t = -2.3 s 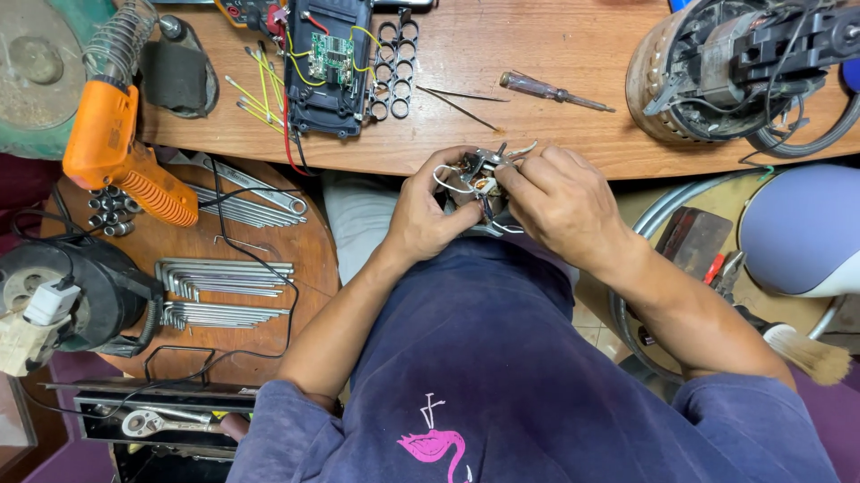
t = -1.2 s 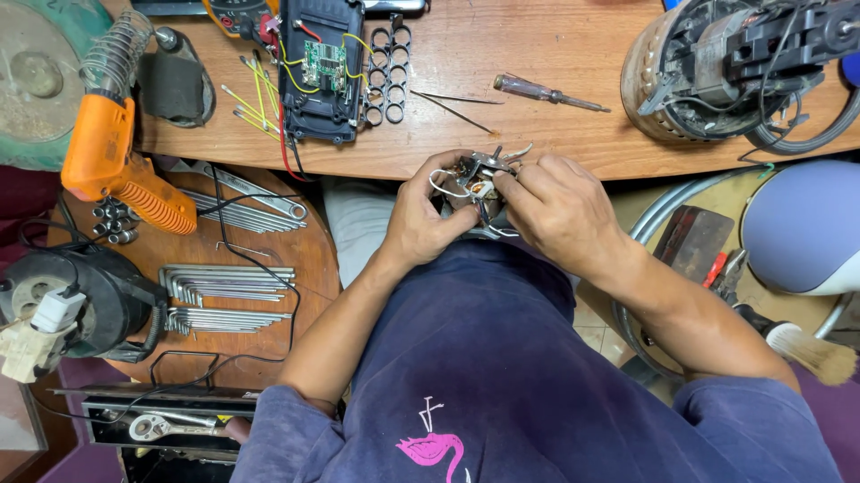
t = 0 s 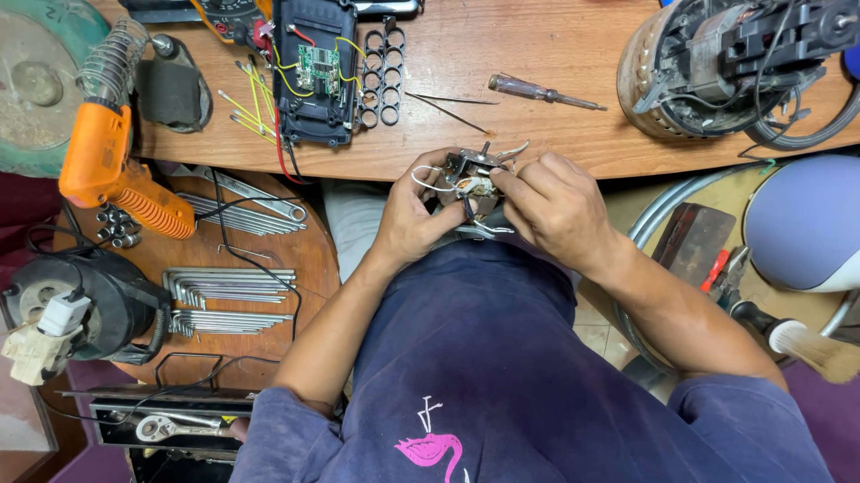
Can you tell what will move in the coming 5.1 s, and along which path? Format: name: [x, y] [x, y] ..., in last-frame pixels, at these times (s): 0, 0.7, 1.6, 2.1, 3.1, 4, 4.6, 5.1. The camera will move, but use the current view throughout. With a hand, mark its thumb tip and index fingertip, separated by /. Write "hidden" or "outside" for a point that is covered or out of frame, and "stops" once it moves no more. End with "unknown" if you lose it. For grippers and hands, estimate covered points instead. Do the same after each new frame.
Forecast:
small electric motor with white wires: [470, 185] [470, 185] [470, 187] [471, 186] [475, 214] [480, 223] stops
yellow cotton swab: [492, 169] [489, 172] [501, 179] [508, 182] [506, 211] stops
left hand: [473, 206]/[462, 155] [472, 209]/[464, 158] [475, 207]/[464, 156] [470, 206]/[461, 155] [471, 235]/[469, 176] [483, 249]/[483, 185] [484, 248]/[471, 179] [478, 249]/[469, 179]
right hand: [507, 182]/[494, 177] [505, 186]/[491, 180] [503, 184]/[486, 178] [534, 185]/[517, 174] [529, 219]/[515, 206] [525, 228]/[515, 225] [522, 234]/[511, 221] [518, 229]/[509, 217]

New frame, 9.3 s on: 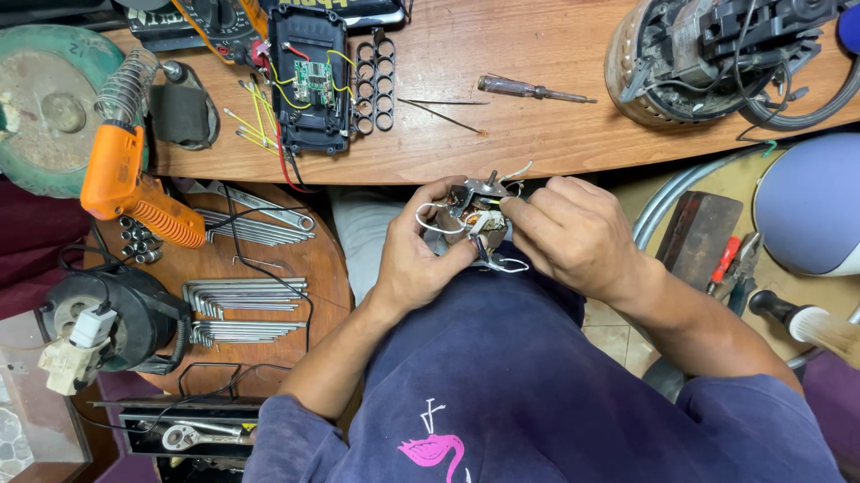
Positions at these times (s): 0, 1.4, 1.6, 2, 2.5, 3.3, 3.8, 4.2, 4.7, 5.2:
small electric motor with white wires: [476, 215] [482, 230] [483, 234] [481, 229] [479, 220] [474, 214] stops
yellow cotton swab: [496, 201] [510, 160] [498, 166] [498, 165] [529, 142] [506, 210] [499, 206] [496, 207] [495, 204] [529, 218]
left hand: [485, 239]/[467, 172] [477, 254]/[473, 190] [481, 257]/[476, 191] [484, 253]/[469, 183] [482, 246]/[464, 179] [479, 237]/[459, 172] [479, 243]/[458, 177] [479, 242]/[456, 179] [481, 239]/[455, 179] [477, 246]/[459, 179]
right hand: [511, 212]/[506, 208] [510, 189]/[500, 180] [498, 190]/[491, 189] [493, 186]/[492, 190] [531, 169]/[517, 164] [518, 213]/[509, 209] [517, 214]/[509, 215] [514, 220]/[504, 212] [509, 219]/[506, 212] [553, 229]/[539, 227]

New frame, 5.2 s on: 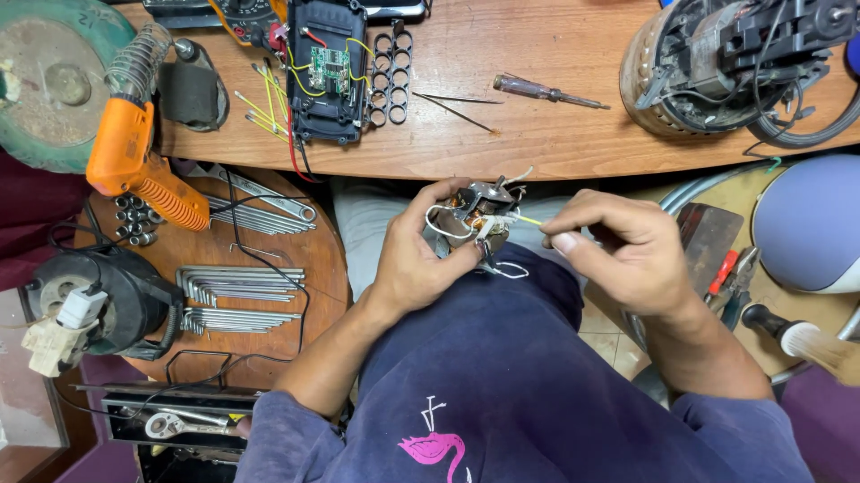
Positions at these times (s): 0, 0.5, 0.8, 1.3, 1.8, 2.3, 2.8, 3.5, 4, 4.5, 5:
small electric motor with white wires: [476, 217] [466, 189] [461, 185] [456, 178] [460, 184] [462, 182] [462, 182] stops
yellow cotton swab: [536, 223] [528, 190] [492, 185] [504, 191] [507, 190] [506, 188] [505, 185] [511, 183] [516, 186] [512, 183] [510, 181]
left hand: [481, 248]/[467, 180] [476, 216]/[463, 156] [470, 210]/[461, 152] [466, 206]/[459, 154] [476, 210]/[461, 157] [474, 204]/[459, 152] [477, 212]/[460, 158] stops
right hand: [559, 235]/[545, 232] [522, 193]/[526, 183] [489, 197]/[488, 188] [485, 185]/[479, 172] [494, 188]/[491, 179] [495, 183]/[492, 175] [495, 179]/[493, 175] [499, 176]/[501, 179] [501, 176]/[503, 182] [497, 174]/[500, 181] [494, 172]/[496, 179]

